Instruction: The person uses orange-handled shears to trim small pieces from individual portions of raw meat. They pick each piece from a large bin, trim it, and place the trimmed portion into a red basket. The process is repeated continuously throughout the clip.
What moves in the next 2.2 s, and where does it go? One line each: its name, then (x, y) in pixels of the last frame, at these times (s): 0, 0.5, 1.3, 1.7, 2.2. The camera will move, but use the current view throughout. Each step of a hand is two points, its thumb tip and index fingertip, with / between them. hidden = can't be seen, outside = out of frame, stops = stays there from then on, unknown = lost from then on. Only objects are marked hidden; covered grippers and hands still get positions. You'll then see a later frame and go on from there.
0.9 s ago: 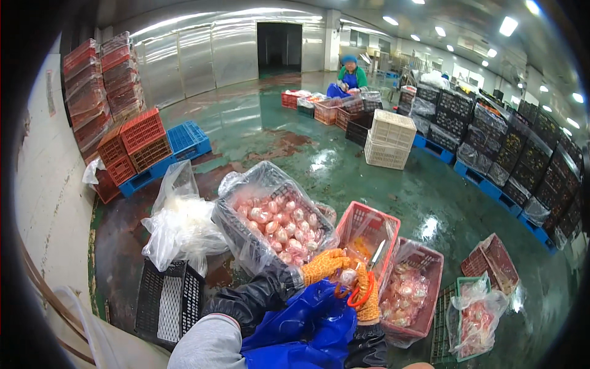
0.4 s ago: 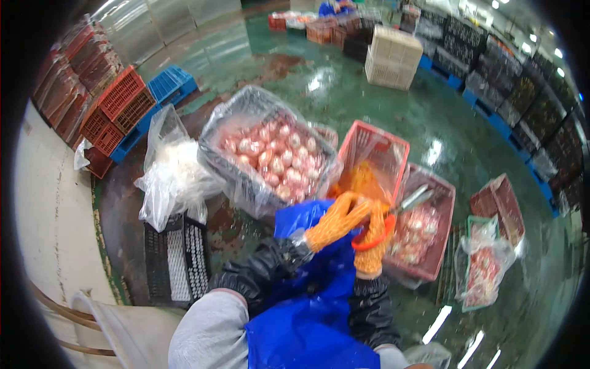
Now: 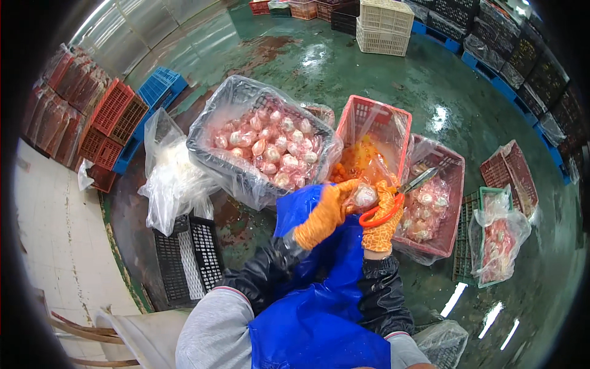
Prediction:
orange-handled shears: (395, 196) (374, 201) (361, 207) (366, 198) (371, 194)
small round plastic-wrapped meat portion: (364, 196) (353, 179) (336, 152) (352, 157) (358, 155)
left hand: (334, 178)/(362, 179) (351, 187)/(350, 186) (325, 148)/(334, 152) (348, 158)/(342, 147) (349, 150)/(355, 154)
right hand: (383, 191)/(381, 184) (355, 201)/(368, 183) (344, 210)/(361, 193) (351, 202)/(360, 187) (384, 180)/(354, 188)

